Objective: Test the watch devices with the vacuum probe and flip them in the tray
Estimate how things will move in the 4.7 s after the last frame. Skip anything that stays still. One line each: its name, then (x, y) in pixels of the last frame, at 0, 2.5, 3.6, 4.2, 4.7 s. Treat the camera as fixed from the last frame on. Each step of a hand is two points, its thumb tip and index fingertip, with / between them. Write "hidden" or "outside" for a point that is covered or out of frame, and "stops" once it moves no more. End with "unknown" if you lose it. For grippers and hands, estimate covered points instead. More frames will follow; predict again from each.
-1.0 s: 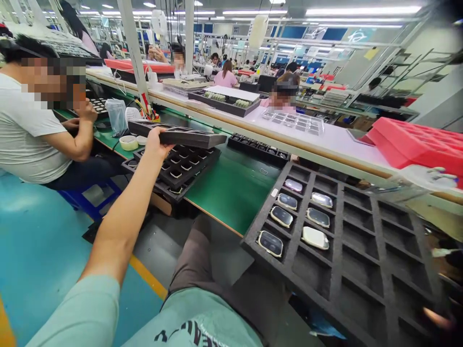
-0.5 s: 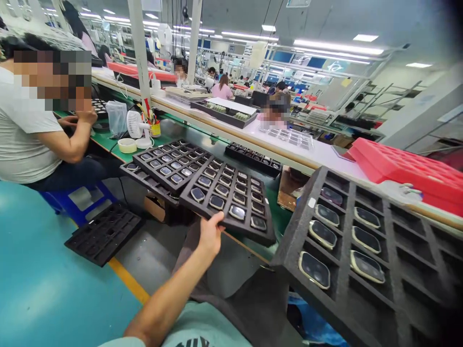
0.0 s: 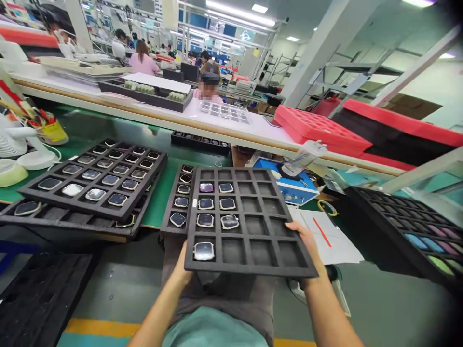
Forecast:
black foam tray, mostly empty: (246, 220) (241, 194) stops
smartwatch body: (204, 252) (194, 230) stops
smartwatch body: (205, 221) (194, 207) stops
smartwatch body: (230, 222) (215, 210) stops
smartwatch body: (228, 203) (207, 196) hidden hidden hidden
smartwatch body: (206, 203) (194, 199) hidden hidden hidden
right hand: (284, 227)/(273, 218) (206, 200)/(206, 194) (288, 212)/(285, 208) (296, 225)/(291, 223) (267, 207)/(260, 203)

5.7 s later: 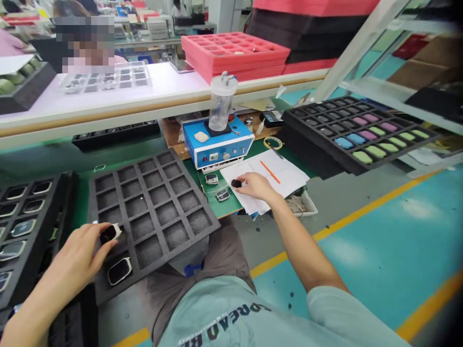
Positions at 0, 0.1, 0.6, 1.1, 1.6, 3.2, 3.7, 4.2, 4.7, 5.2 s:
black foam tray, mostly empty: (148, 217) (148, 217) (148, 217) (148, 217) (148, 217) (300, 237) hidden hidden hidden hidden
smartwatch body: (119, 271) (119, 271) (120, 273) (121, 275) (122, 277) (217, 195) (214, 202) (212, 209) stops
smartwatch body: (110, 233) (137, 213) (170, 203) (193, 196) (209, 191) stops
smartwatch body: (237, 183) (231, 182) (225, 184) stops
left hand: (116, 236)/(118, 228) (144, 219)/(143, 208) (223, 197)/(223, 196) (220, 193)/(217, 193) (129, 267)/(127, 259) (230, 198)/(228, 186) (222, 204)/(221, 197) (212, 212)/(214, 208) (178, 224)/(181, 219) (170, 232)/(176, 220)
right hand: (240, 189)/(237, 184) (234, 187)/(230, 183) (242, 195)/(238, 191) (234, 193)/(228, 188) (217, 212)/(218, 205) (301, 261)/(306, 264) unknown

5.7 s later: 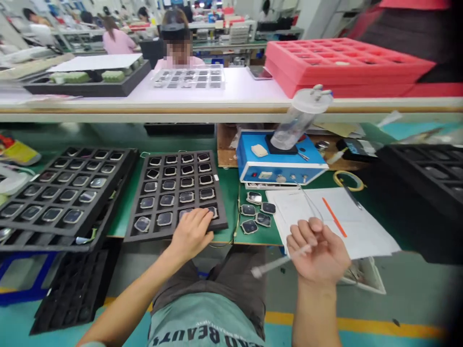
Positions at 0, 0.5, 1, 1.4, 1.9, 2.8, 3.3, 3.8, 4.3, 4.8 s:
vacuum probe with clear tube: (279, 262) (228, 205) (237, 190) (229, 194) (228, 193) (233, 193) stops
smartwatch body: (212, 212) (215, 204) (217, 197) (219, 195) stops
left hand: (206, 227)/(213, 216) (216, 215)/(220, 215) (219, 198)/(216, 192) (223, 201)/(218, 195) (223, 200)/(219, 195) (222, 197)/(216, 192) stops
right hand: (319, 228)/(313, 235) (244, 206)/(243, 206) (241, 192)/(237, 191) (232, 196)/(229, 193) (232, 196)/(228, 193) (230, 191)/(225, 189) stops

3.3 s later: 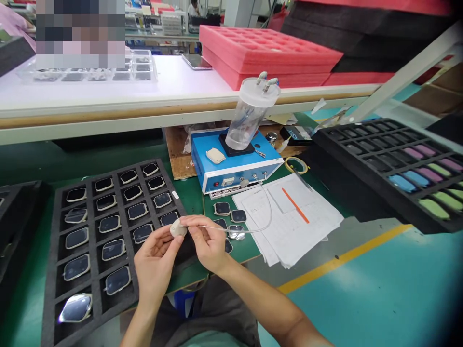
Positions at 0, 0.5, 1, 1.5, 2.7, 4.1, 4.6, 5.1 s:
smartwatch body: (178, 228) (178, 227) (178, 228) (178, 229) (178, 230) (183, 250) stops
smartwatch body: (169, 219) (169, 219) (169, 219) (169, 219) (169, 219) (175, 222) (179, 231) (178, 232)
left hand: (183, 235)/(174, 227) (184, 236)/(173, 227) (183, 237)/(174, 226) (183, 238)/(174, 228) (183, 237)/(175, 228) (170, 227)/(177, 218) (180, 236)/(177, 227) (180, 237)/(178, 228)
right hand: (191, 227)/(183, 225) (190, 226)/(183, 224) (190, 226)/(183, 224) (191, 226)/(183, 225) (191, 228)/(183, 228) (200, 226)/(193, 223) (195, 229)/(188, 227) (194, 229)/(187, 229)

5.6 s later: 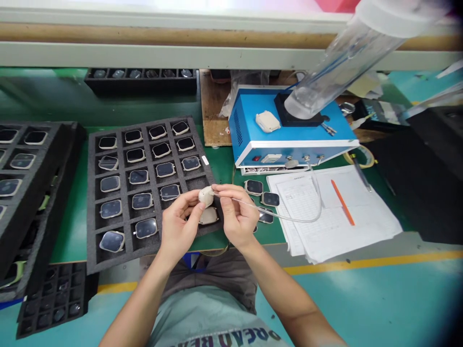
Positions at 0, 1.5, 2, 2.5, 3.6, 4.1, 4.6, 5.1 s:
smartwatch body: (190, 163) (190, 163) (190, 163) (190, 163) (209, 189) stops
left hand: (207, 203)/(205, 193) (205, 202)/(201, 193) (207, 201)/(202, 191) (201, 196)/(202, 187) (208, 193)/(204, 180) (208, 194)/(195, 188) (212, 196)/(197, 191) (212, 196)/(198, 190)
right hand: (224, 197)/(217, 195) (222, 194)/(213, 195) (222, 194)/(213, 193) (225, 197)/(218, 195) (230, 197)/(224, 192) stops

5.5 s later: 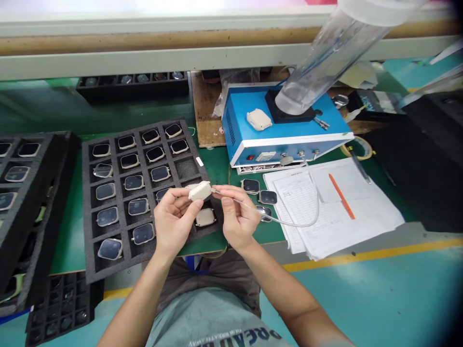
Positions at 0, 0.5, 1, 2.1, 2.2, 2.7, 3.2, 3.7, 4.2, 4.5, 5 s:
smartwatch body: (200, 192) (199, 190) (199, 189) (199, 188) (199, 188) (190, 167) (187, 170) stops
smartwatch body: (179, 147) (179, 147) (179, 147) (179, 147) (179, 147) (179, 147) (179, 146) (204, 189) stops
left hand: (205, 199)/(192, 194) (204, 199)/(191, 194) (203, 198)/(189, 193) (202, 197)/(187, 190) (202, 196)/(188, 191) (188, 175)/(185, 167) (181, 150)/(182, 146) (208, 193)/(201, 186) (211, 198)/(206, 187) stops

